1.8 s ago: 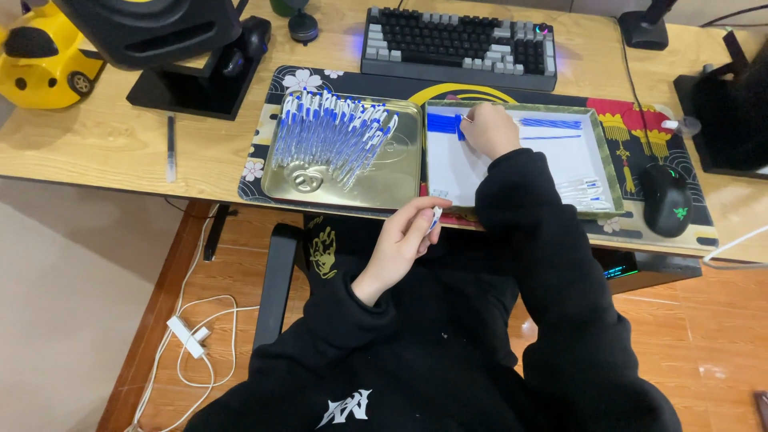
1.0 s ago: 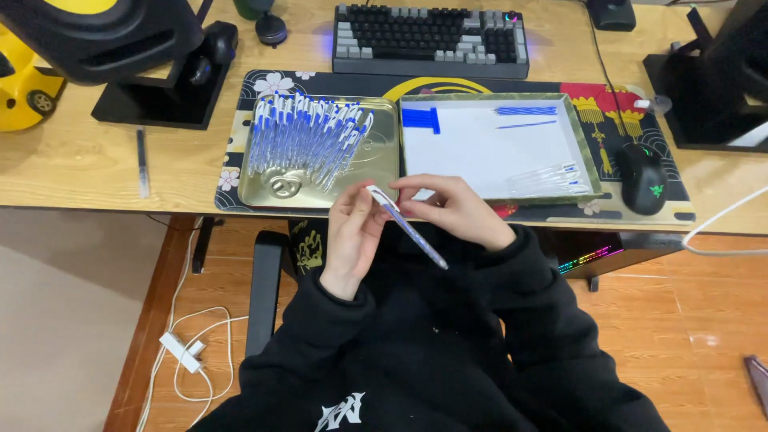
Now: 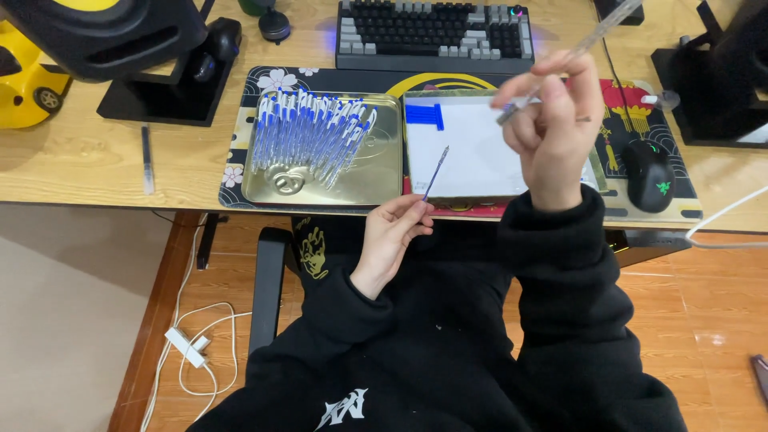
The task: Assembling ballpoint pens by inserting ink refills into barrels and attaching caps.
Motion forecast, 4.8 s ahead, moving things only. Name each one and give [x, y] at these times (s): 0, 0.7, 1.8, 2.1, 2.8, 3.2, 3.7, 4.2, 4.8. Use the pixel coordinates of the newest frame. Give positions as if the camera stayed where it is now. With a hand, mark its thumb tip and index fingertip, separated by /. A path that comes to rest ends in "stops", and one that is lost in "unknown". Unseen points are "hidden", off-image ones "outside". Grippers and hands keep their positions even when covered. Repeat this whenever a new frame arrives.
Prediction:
clear pen with white clip: [570, 56] [465, 103] [441, 146] [450, 132] [522, 90] [523, 92] [542, 138] [550, 169] [548, 170]
thin blue ink refill: [436, 175] [384, 150] [404, 168] [449, 148] [524, 114] [520, 108] hidden hidden hidden
left hand: [422, 207]/[426, 195] [380, 183]/[383, 177] [411, 202]/[416, 195] [418, 204]/[423, 184] [447, 228]/[462, 230] [449, 231]/[465, 233] [376, 182]/[393, 175] [324, 149]/[338, 141] [322, 146]/[329, 139]
right hand: [546, 78]/[539, 79] [457, 140]/[455, 138] [414, 178]/[412, 164] [436, 156]/[443, 157] [531, 108]/[537, 103] [524, 116]/[531, 111] [551, 148]/[547, 138] [575, 179]/[570, 170] [578, 180]/[569, 169]

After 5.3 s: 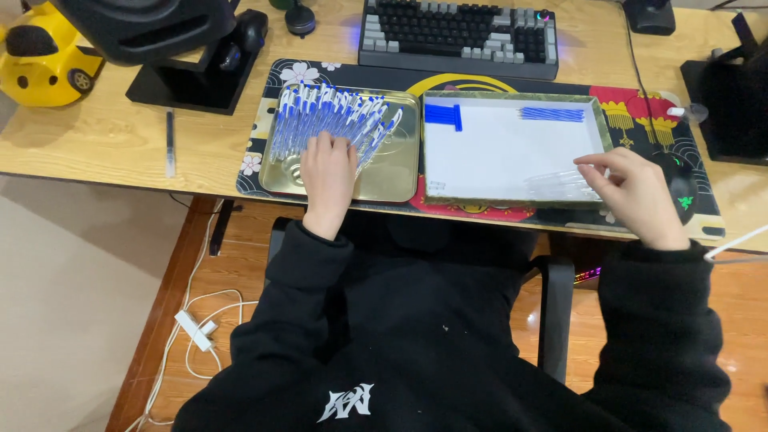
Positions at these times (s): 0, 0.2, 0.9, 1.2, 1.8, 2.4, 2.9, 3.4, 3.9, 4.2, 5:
clear pen with white clip: [358, 151] [407, 160] [443, 221] [416, 218] [415, 199] [419, 204] [433, 222] [431, 219] [408, 216] stops
blue pen plunger cap: hidden hidden hidden hidden hidden hidden hidden [462, 209] [458, 163] [436, 149] hidden
thin metal pin: hidden hidden [487, 209] [484, 221] [449, 220] [442, 219] hidden hidden hidden hidden hidden
left hand: [351, 145]/[344, 147] [387, 177]/[383, 168] [449, 229]/[448, 206] [416, 202]/[431, 187] [407, 198]/[408, 183] [419, 205]/[416, 192] [449, 227]/[440, 212] [445, 215]/[459, 200] [424, 201]/[440, 194] [426, 202]/[440, 196] [427, 205]/[445, 199]
right hand: [584, 172]/[578, 167] [549, 188]/[537, 182] [481, 207]/[469, 189] [486, 207]/[468, 217] [442, 219]/[439, 212] [437, 221]/[434, 216] [474, 215]/[450, 204] [484, 193]/[483, 198] [471, 163]/[468, 157] [448, 150]/[448, 146] [442, 128]/[445, 118]

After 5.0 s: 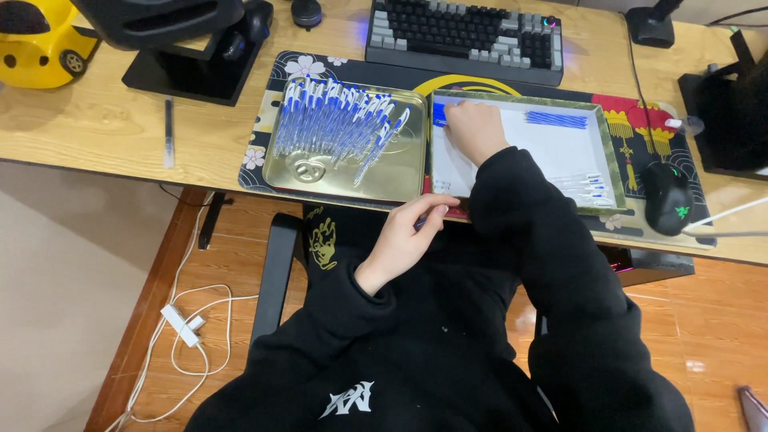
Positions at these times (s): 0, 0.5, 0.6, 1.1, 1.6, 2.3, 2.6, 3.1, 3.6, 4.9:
clear pen with white clip: [422, 221] [427, 223] [428, 224] [451, 253] [496, 206] [564, 116] [583, 107] [496, 133] [453, 150] [554, 125]
thin blue ink refill: hidden hidden hidden hidden hidden [488, 190] [476, 189] [432, 157] [420, 150] [552, 128]
left hand: [442, 205]/[460, 199] [447, 209]/[462, 207] [451, 213]/[464, 209] [429, 203]/[441, 194] [443, 203]/[449, 193] [466, 222]/[471, 209] [460, 217]/[469, 207] [427, 193]/[431, 179] [417, 186]/[419, 173] [438, 198]/[449, 193]
right hand: [450, 128]/[453, 118] [449, 118]/[456, 115] [448, 117]/[456, 115] [456, 169]/[441, 164] [470, 209]/[473, 194] [543, 135]/[525, 130] [571, 125]/[559, 125] [479, 146]/[478, 143] [453, 165]/[450, 166] [557, 131]/[564, 128]

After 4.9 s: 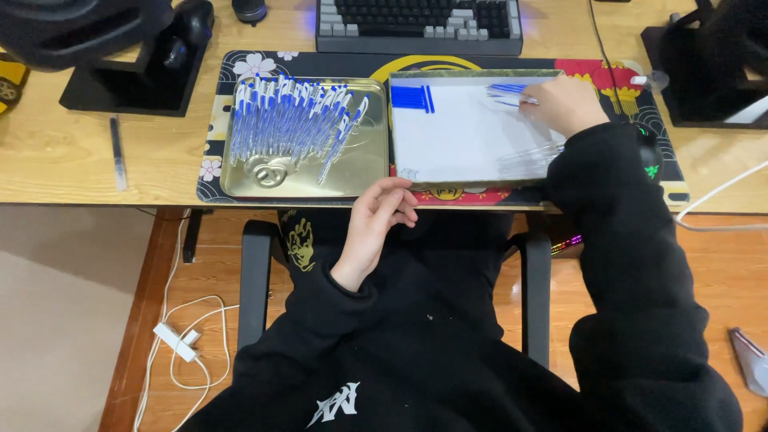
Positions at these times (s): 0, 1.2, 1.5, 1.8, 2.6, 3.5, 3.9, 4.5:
clear pen with white clip: [518, 98] [536, 152] stops
clear pen with white clip: [343, 139] [343, 139] [343, 139] [343, 139] [343, 134] [354, 138] [399, 184] [451, 243]
thin metal pin: hidden hidden hidden hidden [557, 199] [480, 211] [465, 200] hidden
left hand: [400, 191]/[412, 185] [419, 211]/[433, 210] [421, 212]/[434, 213] [421, 212]/[434, 213] [335, 154]/[332, 144] [338, 160]/[328, 157] [386, 197]/[390, 185] [450, 250]/[460, 232]
right hand: [521, 104]/[528, 100] [561, 174]/[555, 164] [552, 173]/[544, 155] [557, 168]/[553, 148] [567, 188]/[535, 187] [480, 204]/[456, 206] [475, 203]/[457, 187] [484, 202]/[463, 192]

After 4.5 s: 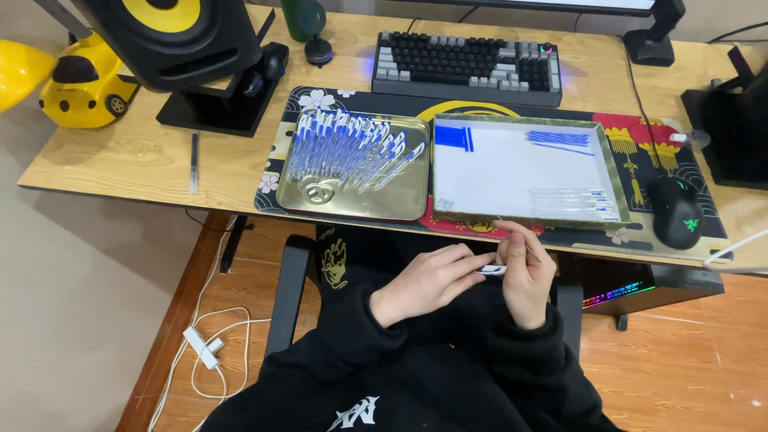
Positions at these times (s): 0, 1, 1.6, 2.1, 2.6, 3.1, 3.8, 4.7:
clear pen with white clip: [482, 270] [448, 249] [457, 234] [442, 229] [435, 228] [434, 230] [452, 249] [466, 259]
thin metal pin: hidden [491, 253] [481, 246] [470, 249] [459, 239] hidden hidden hidden
left hand: [481, 274]/[492, 259] [460, 246]/[466, 226] [461, 242]/[462, 215] [434, 223]/[433, 212] [428, 227]/[425, 220] [431, 230]/[426, 224] [465, 254]/[456, 241] [477, 262]/[481, 253]
right hand: [517, 233]/[497, 223] [499, 248]/[487, 243] [493, 247]/[483, 243] [470, 250]/[462, 246] [466, 247]/[455, 239] [455, 248]/[449, 239] [491, 248]/[472, 229] [527, 129]/[521, 124]

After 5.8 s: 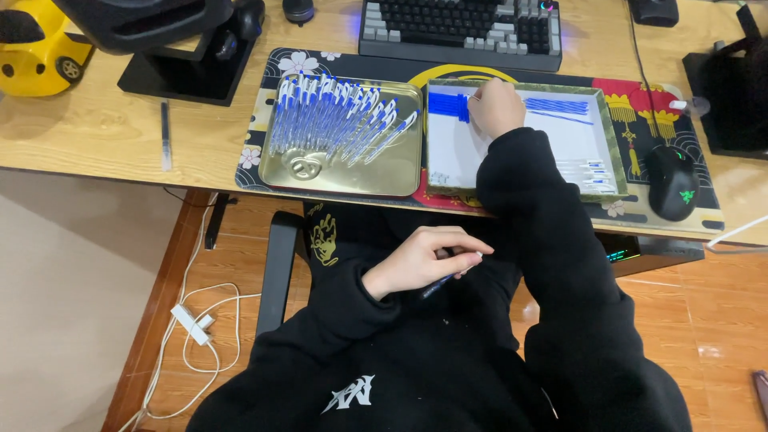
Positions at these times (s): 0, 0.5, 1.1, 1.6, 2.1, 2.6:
clear pen with white clip: [451, 275] [437, 209] [492, 88] [487, 149] [474, 162] [462, 167]
thin blue ink refill: hidden hidden [438, 166] [432, 158] [382, 138] [382, 142]
left hand: [478, 257]/[488, 249] [390, 184]/[395, 174] [422, 191]/[428, 181] [417, 186]/[421, 175] [376, 167]/[379, 157] [381, 168]/[387, 161]
right hand: [471, 103]/[471, 106] [443, 179]/[428, 172] [470, 104]/[469, 105] [439, 136]/[437, 130] [463, 160]/[463, 156] [454, 160]/[447, 155]

